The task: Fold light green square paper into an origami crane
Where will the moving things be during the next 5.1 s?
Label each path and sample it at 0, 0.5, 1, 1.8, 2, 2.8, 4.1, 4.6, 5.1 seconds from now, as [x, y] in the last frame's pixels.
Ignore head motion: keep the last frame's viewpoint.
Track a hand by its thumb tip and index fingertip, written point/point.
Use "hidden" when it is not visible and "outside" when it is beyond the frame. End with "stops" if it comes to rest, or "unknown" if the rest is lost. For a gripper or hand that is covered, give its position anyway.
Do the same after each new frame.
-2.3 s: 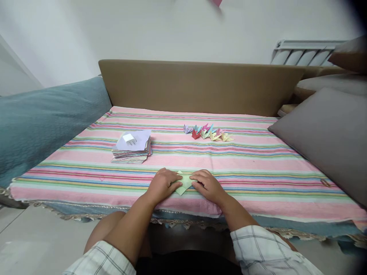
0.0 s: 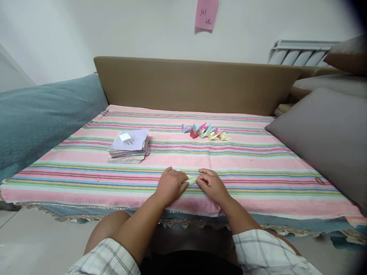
left hand: [188, 184]/[188, 181] [188, 184]/[187, 181] [187, 184]/[188, 180] [185, 188]/[187, 180] [185, 188]/[186, 181] [185, 188]/[187, 181] [189, 188]/[197, 186] stops
right hand: [198, 179]/[196, 182] [196, 181]/[196, 182] [197, 181]/[197, 183] [196, 181]/[197, 183] [198, 181]/[198, 183] [203, 184]/[196, 180] [206, 184]/[200, 184] [207, 187]/[194, 184] [209, 184]/[201, 183]

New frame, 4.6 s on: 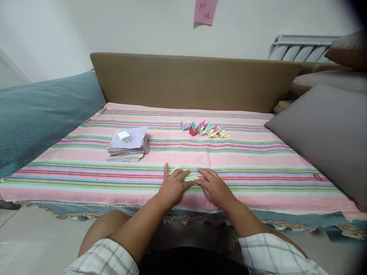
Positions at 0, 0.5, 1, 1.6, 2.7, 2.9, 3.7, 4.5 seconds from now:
light green origami paper: [190, 178] [191, 179] [191, 178] [190, 178] [192, 180] [192, 180] [188, 180] [179, 180]
left hand: [188, 186]/[197, 183] [188, 186]/[196, 184] [188, 185]/[196, 183] [185, 184]/[194, 183] [186, 183]/[193, 179] [186, 183]/[193, 179] [184, 181]/[190, 175] [177, 177]/[177, 173]
right hand: [206, 185]/[193, 181] [208, 181]/[200, 180] [197, 179]/[193, 176] [197, 179]/[193, 178] [201, 181]/[196, 177] [201, 182]/[195, 180] [189, 195]/[191, 174] [186, 179]/[182, 175]

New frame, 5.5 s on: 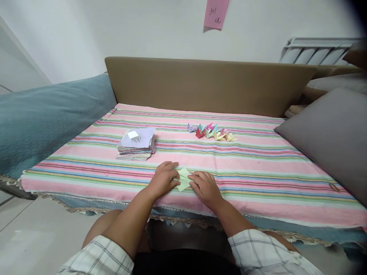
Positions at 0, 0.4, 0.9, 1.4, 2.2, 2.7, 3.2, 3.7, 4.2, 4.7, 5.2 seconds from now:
left hand: [178, 183]/[178, 180] [174, 177]/[174, 178] [176, 177]/[173, 177] [175, 177]/[171, 177] [171, 168]/[173, 161] [180, 177]/[184, 170] [179, 175]/[182, 177] [174, 175]/[181, 175] [168, 174]/[175, 175] [183, 184]/[192, 173] [188, 191]/[191, 175]

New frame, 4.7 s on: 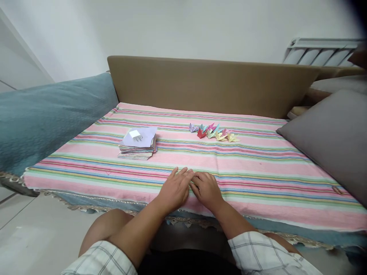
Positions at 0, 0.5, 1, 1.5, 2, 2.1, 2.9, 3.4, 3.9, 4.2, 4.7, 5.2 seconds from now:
light green origami paper: [186, 180] [190, 181] [193, 181] [188, 179] [194, 182] [195, 182] [192, 181] [186, 177] [185, 179] [184, 179] [182, 180] [185, 174]
left hand: [185, 184]/[194, 173] [190, 191]/[192, 175] [191, 194]/[194, 179] [193, 205]/[194, 180] [193, 204]/[195, 179] [193, 204]/[195, 179] [193, 204]/[194, 179] [191, 201]/[193, 179] [182, 205]/[191, 185] [179, 205]/[187, 186] [171, 201]/[173, 178] [195, 212]/[194, 178]
right hand: [191, 183]/[189, 178] [195, 181]/[193, 173] [200, 183]/[197, 179] [186, 202]/[188, 180] [197, 198]/[200, 184] [201, 195]/[204, 186] [193, 198]/[192, 187] [182, 198]/[186, 176] [181, 200]/[188, 175] [182, 198]/[187, 177] [182, 197]/[187, 177] [184, 195]/[186, 177]

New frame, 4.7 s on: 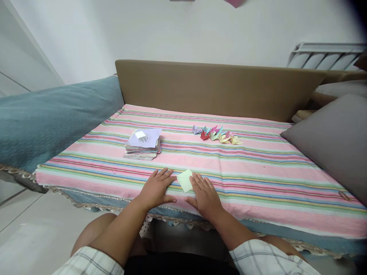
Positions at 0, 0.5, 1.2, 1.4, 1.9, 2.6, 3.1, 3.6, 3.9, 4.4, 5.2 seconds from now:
light green origami paper: [186, 180] [188, 174] [190, 176] [192, 181] [193, 182] [185, 174] [186, 174] [184, 181] [186, 181] stops
left hand: [174, 201]/[176, 178] [199, 213]/[198, 179] [198, 210]/[196, 177] [195, 204]/[195, 173] [191, 204]/[196, 177] [192, 204]/[197, 183] [184, 201]/[191, 179] [178, 197]/[175, 175] [184, 197]/[193, 174] [183, 198]/[188, 176] [184, 198]/[189, 176]
right hand: [185, 197]/[190, 178] [187, 196]/[189, 178] [193, 196]/[195, 178] [191, 202]/[191, 184] [200, 207]/[195, 185] [181, 193]/[187, 172] [179, 198]/[188, 174] [179, 197]/[187, 176] [185, 191]/[187, 176] stops

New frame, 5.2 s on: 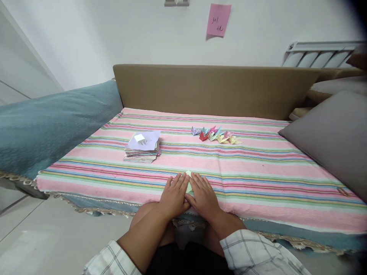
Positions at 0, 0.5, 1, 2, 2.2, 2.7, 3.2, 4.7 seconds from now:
left hand: [184, 200]/[189, 177] [184, 199]/[189, 178] [185, 200]/[189, 177] [185, 200]/[189, 178] [184, 201]/[189, 177] [183, 201]/[189, 177] [186, 203]/[191, 179] [189, 192]/[194, 182]

